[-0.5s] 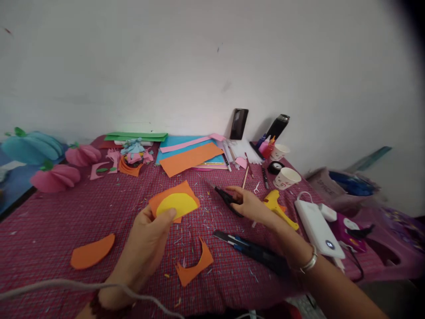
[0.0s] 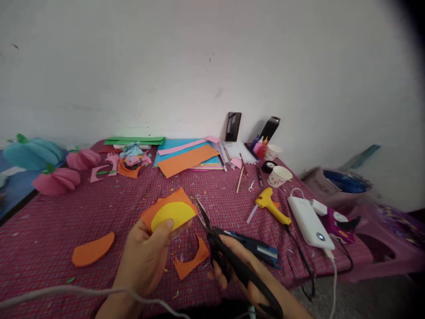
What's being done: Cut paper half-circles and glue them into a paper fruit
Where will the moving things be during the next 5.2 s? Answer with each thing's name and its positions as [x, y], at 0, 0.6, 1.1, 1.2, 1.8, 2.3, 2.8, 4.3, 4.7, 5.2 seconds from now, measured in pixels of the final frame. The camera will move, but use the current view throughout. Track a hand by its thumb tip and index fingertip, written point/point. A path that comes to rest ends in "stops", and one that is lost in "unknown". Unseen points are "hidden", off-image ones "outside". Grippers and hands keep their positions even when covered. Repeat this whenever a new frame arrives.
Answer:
black-handled scissors: [222, 250] [217, 246] [218, 244] [218, 243] [217, 243] [218, 244] [218, 245] [220, 247] [222, 249] [223, 252]
yellow paper half-circle: [174, 215] [181, 219] [185, 215] [185, 214] [186, 213] [185, 213] [186, 214] [186, 216] [187, 217] [186, 221]
folded orange paper piece: [169, 202] [178, 206] [182, 203] [182, 202] [183, 201] [182, 202] [183, 203] [183, 204] stops
left hand: [178, 215]/[173, 203] [188, 222]/[180, 200] [191, 218]/[183, 200] [192, 218]/[184, 199] [192, 221]/[185, 208] [192, 217]/[186, 199] [193, 216]/[187, 199] [191, 220]/[184, 201] [192, 220]/[189, 213] [190, 224]/[189, 215]
right hand: [230, 273]/[212, 238] [230, 277]/[208, 234] [232, 270]/[208, 230] [233, 271]/[208, 229] [234, 262]/[209, 227] [235, 263]/[212, 229] [235, 262]/[211, 230] [232, 266]/[210, 237] [234, 270]/[216, 238] [238, 276]/[216, 245]

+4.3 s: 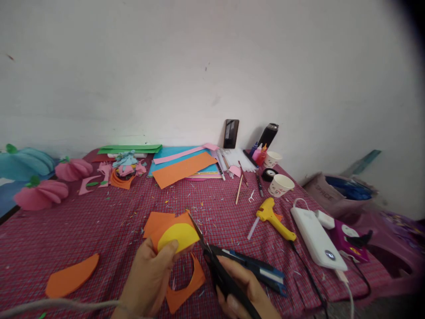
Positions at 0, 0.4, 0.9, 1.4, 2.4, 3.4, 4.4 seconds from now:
black-handled scissors: [218, 269] [220, 273] [221, 278] [221, 288] [225, 292] [224, 291] [227, 297]
yellow paper half-circle: [178, 237] [179, 239] [177, 243] [178, 253] [185, 261] [185, 259] [180, 267]
folded orange paper piece: [175, 222] [176, 223] [175, 227] [176, 235] [182, 242] [182, 241] [179, 245]
left hand: [183, 243]/[176, 218] [184, 243]/[181, 233] [181, 248]/[180, 236] [180, 256]/[185, 246] [186, 266]/[192, 252] [184, 262]/[189, 252] [180, 272]/[188, 264]
right hand: [230, 303]/[205, 261] [231, 309]/[211, 263] [236, 318]/[212, 271] outside/[215, 275] outside/[208, 275] outside/[209, 279] outside/[213, 284]

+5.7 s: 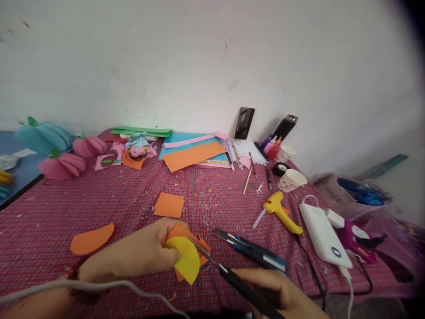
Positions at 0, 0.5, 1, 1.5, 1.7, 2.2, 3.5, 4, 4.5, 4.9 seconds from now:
black-handled scissors: hidden [241, 286] [242, 285] [241, 285] [242, 287] [245, 290] [226, 213] stops
yellow paper half-circle: [187, 258] [194, 271] [195, 274] [192, 279] [190, 285] [189, 288] [186, 262] [196, 244] [196, 243] [182, 240]
folded orange paper piece: [185, 234] [189, 242] [192, 244] [191, 247] [190, 250] [191, 253] [190, 242] [204, 228] [206, 230] [193, 224]
left hand: [173, 261]/[195, 257] [177, 272]/[196, 264] [181, 278]/[202, 272] [175, 279]/[194, 277] [174, 281]/[187, 284] [173, 285]/[183, 286] [181, 268]/[188, 264] [188, 231]/[188, 238] [197, 242]/[192, 243] [187, 231]/[181, 231]

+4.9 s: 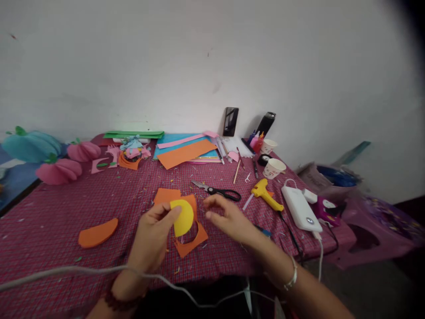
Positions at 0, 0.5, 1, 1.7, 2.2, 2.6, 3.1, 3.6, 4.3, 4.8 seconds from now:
black-handled scissors: [218, 192] [221, 194] [222, 216] [210, 216] [214, 222] [217, 223] [219, 223] [221, 228] stops
yellow paper half-circle: [183, 217] [178, 197] [168, 198] [181, 216] [185, 222] [188, 222] [188, 223] [185, 225] [184, 229] [189, 231]
folded orange paper piece: [191, 204] [186, 188] [178, 190] [192, 203] [198, 207] [202, 207] [202, 208] [202, 212] [200, 219] hidden
left hand: [186, 209]/[181, 211] [182, 190]/[176, 195] [172, 189]/[168, 196] [187, 204]/[176, 211] [190, 209]/[178, 215] [192, 209]/[184, 214] [194, 210]/[187, 215] [194, 212]/[185, 217] [193, 218]/[191, 219] [198, 220]/[195, 221]
right hand: [206, 214]/[203, 206] [230, 202]/[223, 192] [249, 241]/[217, 216] [235, 243]/[202, 232] [232, 251]/[200, 228] [220, 249]/[203, 227] [228, 252]/[207, 225] [223, 255]/[209, 225] [231, 257]/[211, 231] [227, 263]/[211, 229]

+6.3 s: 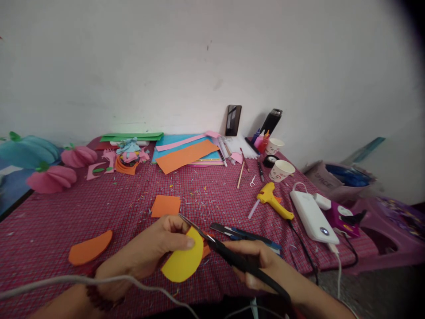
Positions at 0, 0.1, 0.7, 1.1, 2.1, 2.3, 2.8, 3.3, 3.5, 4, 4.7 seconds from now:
black-handled scissors: [228, 254] [228, 254] [232, 237] [219, 244] [219, 245] [220, 244] [221, 245] [226, 208] [222, 198] stops
yellow paper half-circle: [185, 257] [185, 257] [181, 245] [177, 252] [180, 254] [181, 254] [181, 254] [173, 241] [162, 240] [134, 225] [93, 204]
left hand: [199, 247]/[200, 248] [198, 246]/[199, 247] [187, 235]/[186, 239] [188, 244]/[188, 241] [191, 245]/[189, 246] [191, 244]/[188, 246] [192, 243]/[189, 246] [183, 231]/[173, 235] [173, 227]/[168, 228] [140, 216]/[139, 215] [85, 208]/[83, 202]
right hand: [232, 283]/[217, 246] [231, 282]/[217, 245] [238, 279]/[220, 223] [233, 264]/[209, 231] [234, 264]/[210, 231] [234, 263]/[210, 232] [234, 263]/[212, 232] [231, 220]/[219, 200] [230, 204]/[221, 190] [225, 201]/[218, 190] [169, 218]/[162, 220]

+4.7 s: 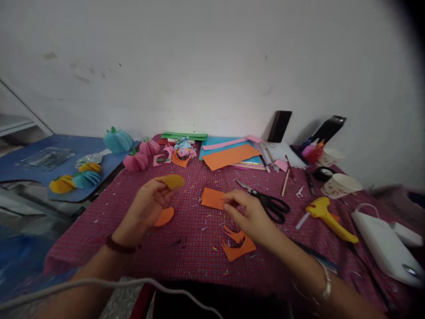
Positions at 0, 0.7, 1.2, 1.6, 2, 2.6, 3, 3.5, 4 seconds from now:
yellow paper half-circle: [172, 182] [203, 191] [212, 194] [218, 198] [219, 198] [219, 197] [221, 192] [248, 181] [237, 194]
folded orange paper piece: hidden hidden [213, 189] [219, 191] [219, 189] [212, 187] [199, 188] [179, 196] [162, 203]
left hand: [167, 184]/[167, 179] [200, 192]/[199, 191] [208, 196]/[210, 197] [216, 195]/[216, 196] [213, 195]/[215, 189] [210, 192]/[207, 190] [196, 190]/[190, 189] [189, 205]/[194, 196] [211, 198]/[216, 200]
right hand: [226, 205]/[221, 205] [208, 198]/[208, 191] [215, 199]/[216, 188] [221, 198]/[221, 187] [225, 196]/[226, 181] [224, 198]/[223, 189] [226, 193]/[229, 193] [249, 179]/[250, 182] [240, 195]/[234, 183]

